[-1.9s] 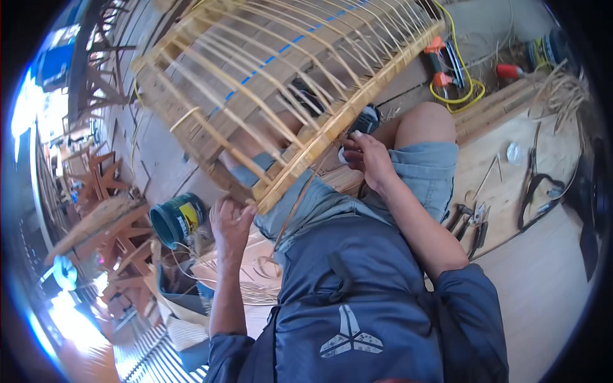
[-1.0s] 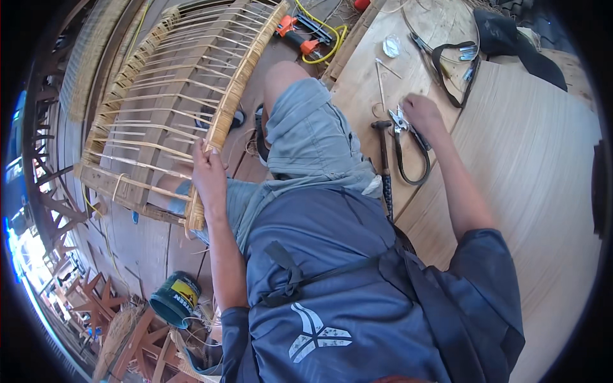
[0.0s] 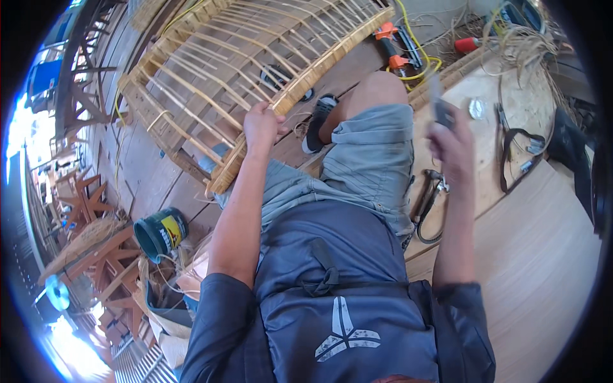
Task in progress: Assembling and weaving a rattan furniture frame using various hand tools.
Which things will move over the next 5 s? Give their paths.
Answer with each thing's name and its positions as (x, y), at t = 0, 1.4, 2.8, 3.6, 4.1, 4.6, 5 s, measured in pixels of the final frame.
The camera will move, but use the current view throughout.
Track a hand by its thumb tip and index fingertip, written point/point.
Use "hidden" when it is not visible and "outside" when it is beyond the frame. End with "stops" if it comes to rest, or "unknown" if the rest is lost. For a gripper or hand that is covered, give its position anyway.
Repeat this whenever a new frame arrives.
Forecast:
wooden frame with rattan spokes: (239, 67) (249, 61) (272, 41) (248, 48) (243, 70) (247, 79) (238, 75)
black-handled knife: (440, 103) (355, 40) (355, 41) (395, 40) (397, 75) (365, 42) (355, 40)
left hand: (268, 111)/(267, 104) (295, 87)/(292, 80) (328, 78)/(313, 61) (342, 121)/(340, 106) (283, 131)/(278, 123) (289, 128)/(290, 123) (327, 85)/(327, 79)
right hand: (440, 129)/(439, 111) (355, 52)/(361, 46) (357, 50)/(364, 51) (397, 41)/(399, 42) (403, 75)/(403, 78) (375, 47)/(389, 52) (361, 47)/(374, 45)

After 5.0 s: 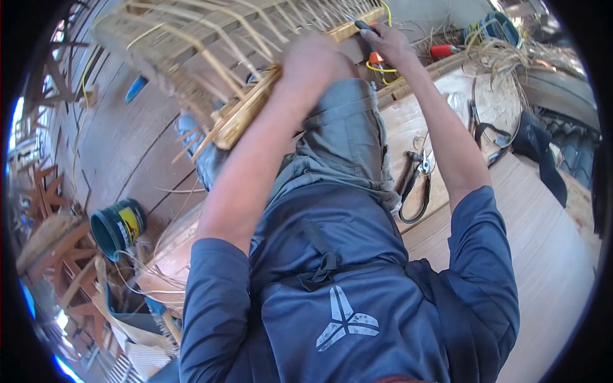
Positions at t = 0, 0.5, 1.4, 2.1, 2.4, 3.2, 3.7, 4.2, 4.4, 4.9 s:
wooden frame with rattan spokes: (239, 38) (220, 27) (231, 24) (235, 19) (242, 36) (240, 31) outside outside outside hidden
black-handled knife: (361, 25) (355, 35) (366, 36) (354, 41) (435, 90) (445, 172) stops
left hand: (332, 58)/(329, 55) (311, 40)/(314, 38) (317, 47)/(318, 42) (320, 50)/(317, 50) (356, 98)/(353, 91) (285, 112)/(278, 100) (195, 44)/(177, 45) unknown
right hand: (362, 33)/(371, 35) (356, 44)/(361, 38) (354, 40)/(358, 37) (353, 49)/(360, 51) (427, 101)/(432, 102) (431, 109)/(441, 103) outside outside outside unknown

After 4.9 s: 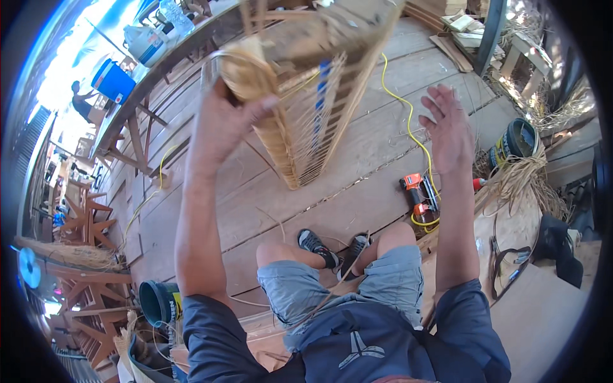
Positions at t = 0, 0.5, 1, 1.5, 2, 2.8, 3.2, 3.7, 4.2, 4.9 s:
wooden frame with rattan spokes: (316, 96) (398, 199) (382, 212) (387, 205) stops
long rattan weaving strip: (321, 302) (321, 302) (321, 302) (331, 324) (367, 318) (369, 248) (517, 295) (445, 229) (458, 246) (409, 264)
left hand: (279, 101)/(258, 76) (337, 279)/(349, 257) (339, 284)/(353, 263) (335, 334)/(339, 309) (286, 268)/(301, 274) (153, 182)/(153, 181) (355, 128)/(357, 112) (341, 145)/(344, 151) (459, 312)/(460, 315) (391, 240)/(386, 239)
right hand: (454, 95)/(440, 87) (468, 229)/(450, 219) (447, 248)/(437, 242) (428, 282)/(425, 277) (433, 321)/(413, 316) (497, 281)/(498, 284) (534, 250)/(540, 232) (507, 295)/(511, 282) (428, 256)/(425, 243) (420, 281)/(414, 283)

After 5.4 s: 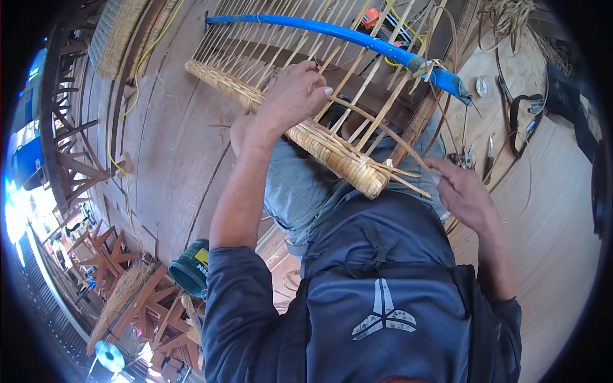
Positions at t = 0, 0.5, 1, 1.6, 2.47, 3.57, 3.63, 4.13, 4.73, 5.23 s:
long rattan weaving strip: (388, 130) (374, 116) (374, 110) (360, 102) (406, 113) (438, 176) (440, 179) (440, 146) (347, 96) (333, 96)
left hand: (331, 92)/(322, 87) (332, 90)/(325, 88) (310, 76)/(302, 70) (283, 60)/(275, 61) (241, 76)/(241, 61) (246, 87)/(248, 75) (251, 84)/(250, 76) (194, 97)/(195, 93) (251, 90)/(245, 80) (145, 109)/(144, 113)
right hand: (437, 178)/(429, 162) (428, 162)/(415, 150) (430, 161)/(422, 154) (404, 134)/(407, 138) (546, 152)/(547, 146) unknown

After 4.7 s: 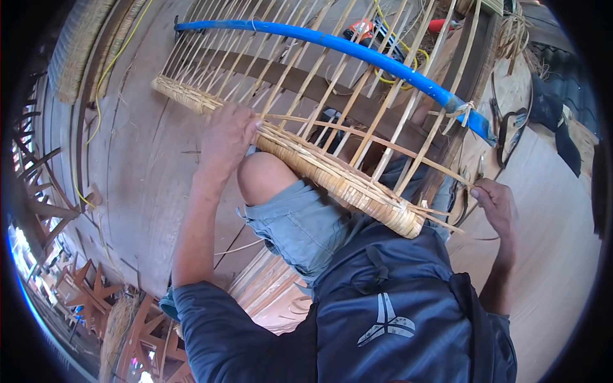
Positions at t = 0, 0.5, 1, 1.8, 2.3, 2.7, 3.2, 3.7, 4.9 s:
wooden frame with rattan spokes: (321, 72) (321, 72) (321, 72) (384, 92) (411, 114) (419, 123) (422, 126) (423, 124) (382, 107)
long rattan weaving strip: (374, 139) (353, 136) (413, 159) (430, 178) (438, 201) (441, 204) (450, 205) (432, 165) (398, 152)
left hand: (250, 125)/(240, 111) (111, 143)/(110, 148) (232, 102)/(225, 95) (410, 231)/(413, 197) (389, 221)/(391, 202) (393, 217)/(387, 200) (392, 212)/(395, 200) (389, 223)/(389, 207) (395, 197)/(390, 188)
right hand: (475, 191)/(477, 191) (476, 218)/(480, 210) (511, 211)/(506, 213) (446, 236)/(436, 228) (431, 247)/(427, 243) (429, 241)/(426, 240) (436, 238)/(433, 236) (419, 197)/(415, 188) (399, 189)/(393, 177)

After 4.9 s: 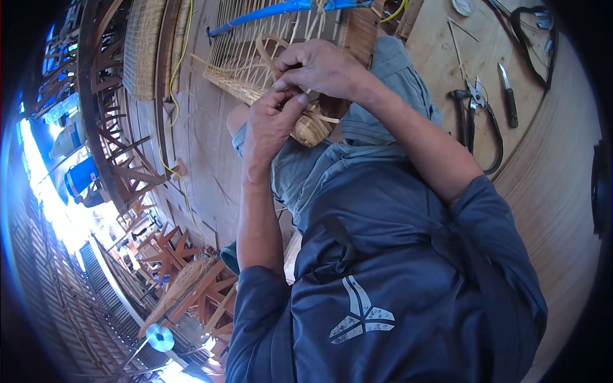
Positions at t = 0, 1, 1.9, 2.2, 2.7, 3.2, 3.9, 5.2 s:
wooden frame with rattan spokes: (273, 34) (297, 36) (318, 49) (320, 51) (314, 49) (312, 47) (321, 48) (300, 43)
long rattan weaving strip: (265, 56) (285, 69) (327, 120) (320, 111) (308, 101) (297, 95) (318, 103) (239, 73)
left hand: (300, 97)/(303, 92) (229, 69)/(230, 63) (194, 78)/(191, 87) (213, 65)/(209, 68) (232, 66)/(228, 69) (231, 67)/(229, 69) (232, 71)/(232, 72) (262, 107)/(263, 71)
right hand: (284, 84)/(283, 78) (335, 119)/(345, 73) (349, 121)/(348, 81) (364, 120)/(347, 79) (349, 114)/(350, 71) (365, 119)/(349, 73) (359, 101)/(344, 70) (279, 81)/(276, 67)

